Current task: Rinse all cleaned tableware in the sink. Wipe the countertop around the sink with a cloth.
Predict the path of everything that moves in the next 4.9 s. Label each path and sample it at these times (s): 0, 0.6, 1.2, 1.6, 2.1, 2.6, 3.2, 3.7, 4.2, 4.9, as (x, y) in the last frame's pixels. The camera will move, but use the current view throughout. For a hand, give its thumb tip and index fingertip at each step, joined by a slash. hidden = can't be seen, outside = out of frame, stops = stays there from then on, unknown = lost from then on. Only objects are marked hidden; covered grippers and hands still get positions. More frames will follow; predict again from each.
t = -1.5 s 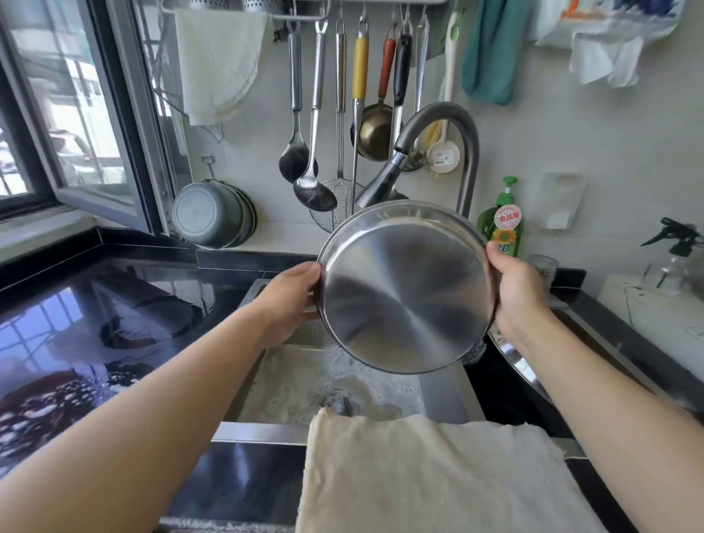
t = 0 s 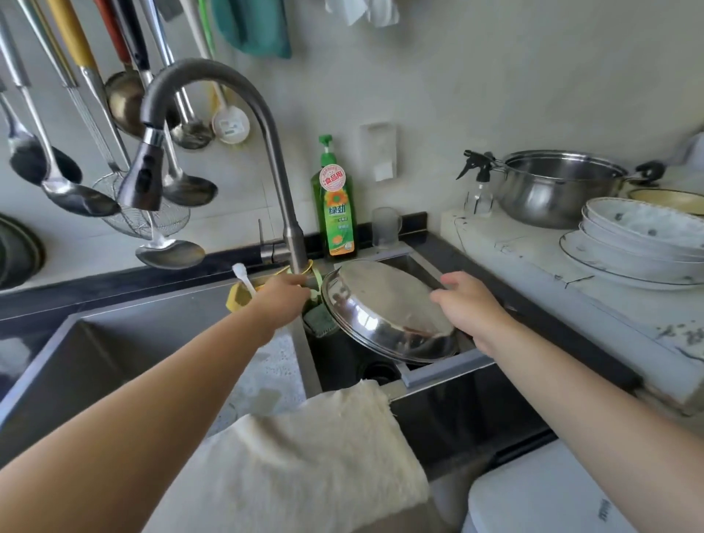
cream cleaning cloth: (292, 470) (272, 470) (222, 479) outside outside outside (8, 339) outside outside (276, 460)
left hand: (305, 290)/(309, 280) (208, 472)/(207, 437) (153, 514)/(142, 455) outside outside outside outside outside outside (287, 478)/(237, 430)
right hand: (435, 292)/(441, 273) (283, 455)/(280, 425) (192, 510)/(211, 433) outside outside outside (1, 331)/(21, 317) outside outside (343, 441)/(320, 389)

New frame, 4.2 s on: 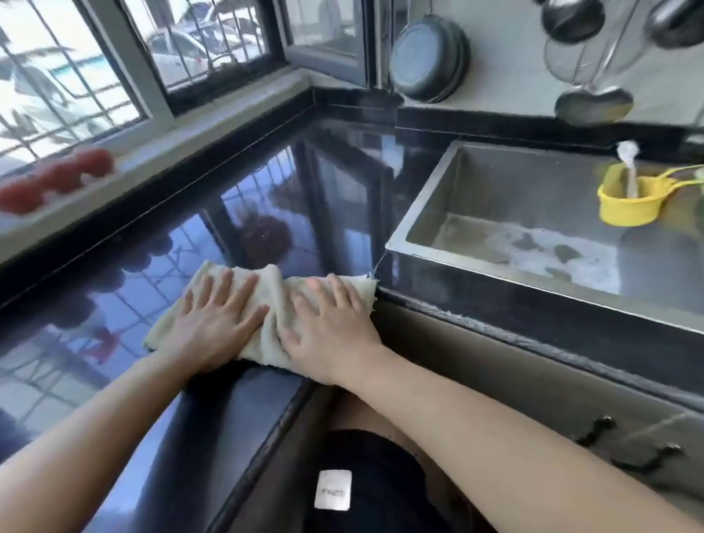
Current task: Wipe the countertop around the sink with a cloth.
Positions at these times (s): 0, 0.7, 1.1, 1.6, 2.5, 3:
cream cleaning cloth: (267, 316) (659, 349) (669, 356) (645, 345) outside outside
left hand: (265, 303)/(247, 273) outside/(648, 295) (665, 355)/(624, 288) (520, 375)/(591, 316) (701, 332)/outside (604, 291)/(600, 281)
right hand: (286, 319)/(299, 287) outside outside outside outside (692, 318)/(703, 280)

